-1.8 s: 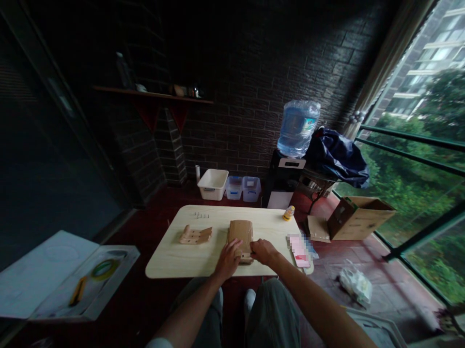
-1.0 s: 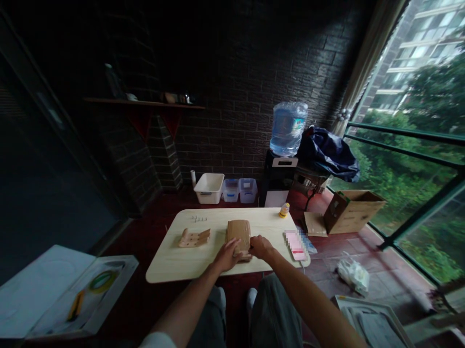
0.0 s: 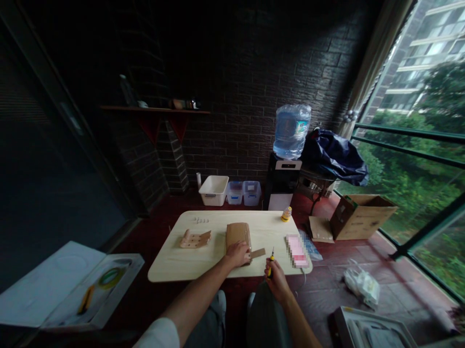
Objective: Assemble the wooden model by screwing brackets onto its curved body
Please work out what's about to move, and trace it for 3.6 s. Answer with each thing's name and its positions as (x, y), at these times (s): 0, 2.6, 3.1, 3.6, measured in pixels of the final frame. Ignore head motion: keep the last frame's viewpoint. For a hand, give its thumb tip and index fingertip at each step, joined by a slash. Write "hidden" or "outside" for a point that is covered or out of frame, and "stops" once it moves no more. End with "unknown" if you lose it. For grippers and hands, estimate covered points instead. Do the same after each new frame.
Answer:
yellow and black screwdriver: (270, 265) (263, 250) (272, 256) (270, 255)
left hand: (249, 261)/(250, 255) (210, 210)/(208, 211) (231, 231)/(234, 229) (214, 251)/(215, 252)
right hand: (268, 261)/(268, 262) (257, 247)/(259, 247) (266, 253)/(269, 251) (263, 252)/(266, 250)

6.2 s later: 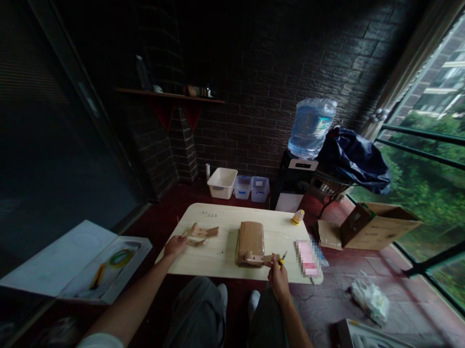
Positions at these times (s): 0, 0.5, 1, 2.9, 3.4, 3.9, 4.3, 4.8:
yellow and black screwdriver: (281, 261) (293, 273) (295, 254) hidden (290, 255) (284, 255) (290, 253) (282, 246)
wooden bracket with holes: hidden (212, 232) (260, 236) hidden (268, 247) (262, 251) (268, 245) (260, 245)
right hand: (275, 257)/(270, 258) (287, 265)/(284, 262) (287, 247)/(284, 245) unknown

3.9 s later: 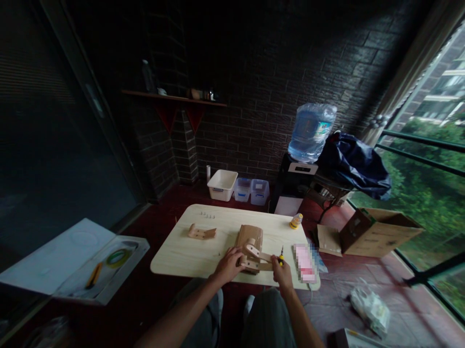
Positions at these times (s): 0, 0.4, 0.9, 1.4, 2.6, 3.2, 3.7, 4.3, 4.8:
yellow and black screwdriver: (280, 259) (287, 257) (279, 250) (279, 250) (278, 250) (277, 251) (285, 248) (280, 250) (282, 250)
small metal screw: (219, 254) (219, 254) hidden hidden hidden (217, 252) (222, 254) (221, 251) (223, 244)
left hand: (243, 269)/(245, 262) (246, 270)/(245, 253) (244, 240)/(245, 237) (248, 244)/(247, 241) (240, 246)/(242, 238) (219, 257)/(218, 252) (219, 256)/(221, 255) (221, 253)/(222, 254) (225, 245)/(225, 244)
right hand: (273, 256)/(271, 264) (279, 252)/(277, 259) (273, 248)/(272, 254) (274, 248)/(273, 256) (273, 250)/(272, 256) (271, 250)/(270, 255) (277, 248)/(275, 251) stops

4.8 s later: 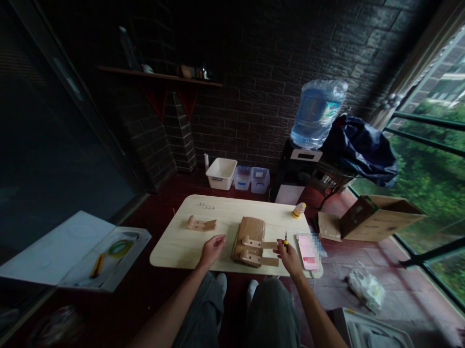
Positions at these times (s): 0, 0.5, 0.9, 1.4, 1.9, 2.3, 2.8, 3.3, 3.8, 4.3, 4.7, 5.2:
yellow and black screwdriver: (286, 243) (287, 233) (278, 237) (292, 243) (295, 251) (293, 248) (291, 250) (291, 251) (290, 249) (290, 249) (290, 249) (292, 240)
wooden bracket with holes: (259, 245) (260, 245) (260, 245) (260, 245) (261, 246) (262, 243) (261, 245) (262, 246) (262, 246) (262, 244) (262, 243) (263, 236)
small metal screw: (223, 238) (255, 224) (267, 234) (278, 242) hidden hidden hidden hidden hidden hidden hidden hidden
left hand: (225, 239)/(225, 237) (257, 227)/(256, 225) (269, 238)/(268, 235) (261, 242)/(261, 231) (244, 249)/(245, 236) (251, 245)/(252, 238) (248, 246)/(250, 240) (248, 247)/(250, 240) (248, 246)/(250, 239) (248, 244)/(250, 238) (249, 242)/(251, 237) (253, 233)/(254, 227)
right hand: (280, 242)/(276, 244) (280, 231)/(276, 232) (270, 234)/(269, 243) (281, 244)/(277, 242) (286, 249)/(283, 250) (284, 245)/(281, 248) (282, 248)/(279, 251) (281, 248)/(279, 250) (282, 247)/(279, 250) (281, 244)/(279, 248) (282, 244)/(279, 247) (284, 235)/(282, 239)

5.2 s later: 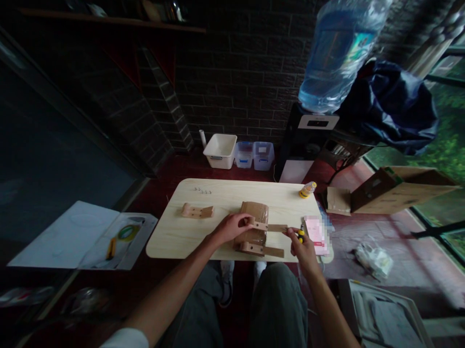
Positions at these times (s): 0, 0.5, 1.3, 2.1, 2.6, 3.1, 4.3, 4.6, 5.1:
yellow and black screwdriver: (300, 235) (300, 237) (296, 245) (295, 241) (294, 240) (294, 241) (306, 242) (299, 241) (286, 240)
small metal screw: hidden hidden hidden hidden hidden hidden (289, 233) (284, 234) (274, 233)
left hand: (251, 227)/(253, 219) (250, 229)/(253, 220) (245, 235)/(251, 225) stops
right hand: (290, 230)/(287, 231) (290, 233)/(287, 233) (285, 240)/(283, 241) (283, 235)/(282, 238) (283, 234)/(282, 237) (283, 234)/(282, 237) (294, 236)/(293, 237) (287, 237)/(287, 237) (276, 236)/(276, 237)

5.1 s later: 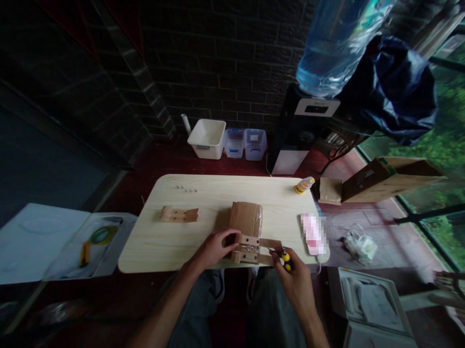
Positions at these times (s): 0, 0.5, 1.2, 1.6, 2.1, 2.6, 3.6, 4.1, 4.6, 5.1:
yellow and black screwdriver: (286, 258) (259, 245) (253, 243) (264, 243) (266, 250) (248, 244) (245, 246) stops
small metal screw: (271, 249) (258, 245) (244, 240) (255, 239) (257, 241) (240, 245) stops
right hand: (274, 256)/(274, 252) (256, 246)/(253, 241) (251, 246)/(250, 241) (259, 243)/(259, 241) (260, 248)/(259, 243) (248, 247)/(246, 240) (249, 252)/(243, 240) stops

